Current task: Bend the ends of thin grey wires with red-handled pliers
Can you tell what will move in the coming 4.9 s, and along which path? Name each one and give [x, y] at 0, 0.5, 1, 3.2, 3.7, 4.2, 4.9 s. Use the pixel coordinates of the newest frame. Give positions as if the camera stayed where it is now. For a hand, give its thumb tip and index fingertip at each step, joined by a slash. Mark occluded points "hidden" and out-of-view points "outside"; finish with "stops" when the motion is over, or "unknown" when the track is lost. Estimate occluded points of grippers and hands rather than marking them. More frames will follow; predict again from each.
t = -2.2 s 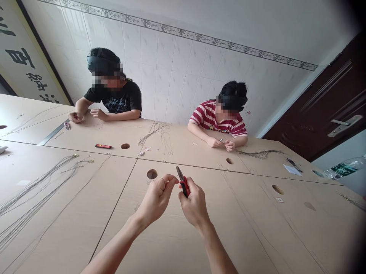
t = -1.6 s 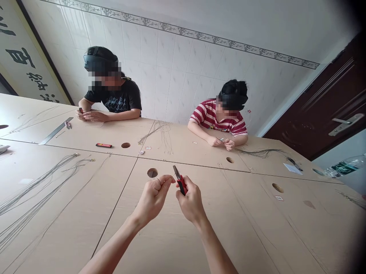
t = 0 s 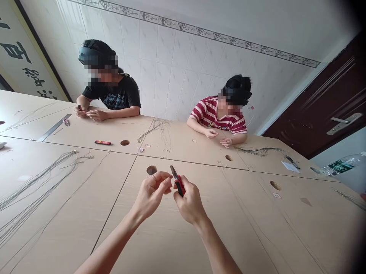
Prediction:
red-handled pliers: [177, 182] [177, 183] [184, 181] [221, 170] [213, 182] [203, 183] [198, 183]
thin grey wire: hidden hidden [171, 181] [185, 185] [161, 248] [162, 232] [160, 232]
right hand: [177, 193]/[175, 189] [177, 194]/[177, 192] [174, 183]/[175, 182] [213, 164]/[216, 170] [199, 185]/[202, 193] [190, 182]/[194, 193] [185, 184]/[188, 193]

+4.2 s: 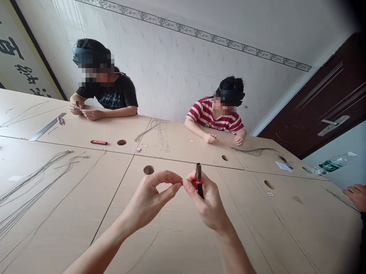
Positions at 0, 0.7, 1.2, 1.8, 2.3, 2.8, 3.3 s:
red-handled pliers: [199, 181] [193, 181] [194, 182] [193, 184] [191, 185] [191, 185] [182, 185]
left hand: [180, 184]/[183, 186] [175, 181]/[177, 188] [176, 183]/[177, 189] [176, 184]/[177, 191] [176, 181]/[180, 183] [176, 179]/[176, 188] [169, 180]/[169, 187]
right hand: [186, 181]/[190, 191] [181, 183]/[184, 192] [182, 182]/[186, 193] [181, 184]/[186, 194] [180, 186]/[184, 195] [180, 186]/[182, 193] [172, 186]/[170, 193]

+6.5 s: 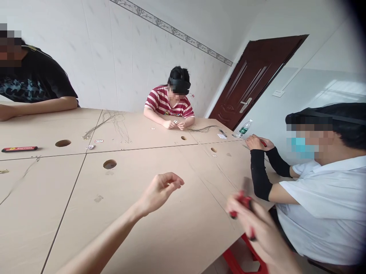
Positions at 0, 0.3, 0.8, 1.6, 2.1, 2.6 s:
red-handled pliers: hidden [192, 182] [183, 178] [183, 175] [210, 201] [231, 192]
thin grey wire: [205, 196] [189, 212] [178, 210] [177, 209] [193, 187] [202, 175]
left hand: [179, 183]/[182, 187] [180, 180]/[180, 185] [169, 173]/[168, 182] [169, 172]/[169, 181] [185, 154]/[181, 159] [175, 143]/[173, 142]

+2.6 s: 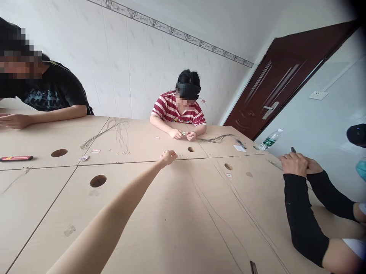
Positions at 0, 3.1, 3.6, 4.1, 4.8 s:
red-handled pliers: [254, 268] [146, 229] [70, 233] [80, 222] [98, 222]
thin grey wire: [207, 209] [148, 217] stops
thin grey wire: [11, 183] outside outside [5, 272] [35, 243]
left hand: [177, 157]/[176, 155] [7, 192]/[4, 200] [43, 222]/[42, 237] [54, 248]/[49, 266] [82, 224]/[99, 214]
right hand: [255, 199]/[241, 198] [134, 229]/[140, 229] [55, 232]/[57, 241] [63, 223]/[67, 233] [84, 229]/[87, 232]

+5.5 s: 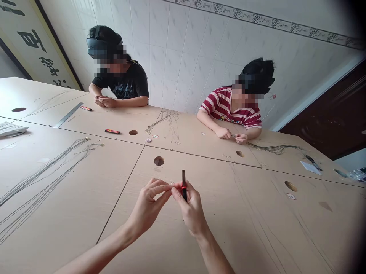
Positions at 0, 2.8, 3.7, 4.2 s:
red-handled pliers: [184, 186] [274, 187] [238, 178] [206, 173]
thin grey wire: [173, 187] [179, 231] [181, 228] [180, 227]
left hand: [175, 191]/[181, 193] [83, 167]/[80, 172] [113, 148]/[111, 144] [118, 146]/[115, 142]
right hand: [174, 188]/[173, 192] [264, 177]/[267, 186] [229, 172]/[232, 179] [198, 169]/[199, 176]

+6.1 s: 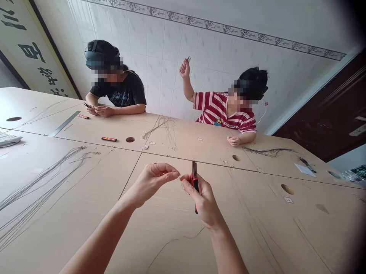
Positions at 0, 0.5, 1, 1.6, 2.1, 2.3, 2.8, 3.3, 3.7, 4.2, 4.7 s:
red-handled pliers: [194, 180] [194, 183] [195, 183] [200, 184] [200, 186] [199, 186] [197, 186] stops
tiny metal clasp: [180, 177] [182, 180] [184, 180] [180, 178] [185, 184] [185, 184] [184, 185] stops
left hand: [178, 173]/[178, 180] [182, 176]/[184, 182] [184, 180]/[188, 184] [179, 179]/[181, 183] [183, 184]/[188, 187] [183, 186]/[187, 188] [182, 186]/[185, 188] [180, 187]/[184, 188] [182, 186]/[186, 188] [183, 187]/[185, 181] [181, 184]/[182, 190]
right hand: [185, 179]/[183, 186] [184, 181]/[185, 189] [184, 181]/[186, 191] [188, 183]/[188, 189] [188, 185]/[188, 193] [187, 186]/[187, 194] [185, 188]/[187, 196] stops

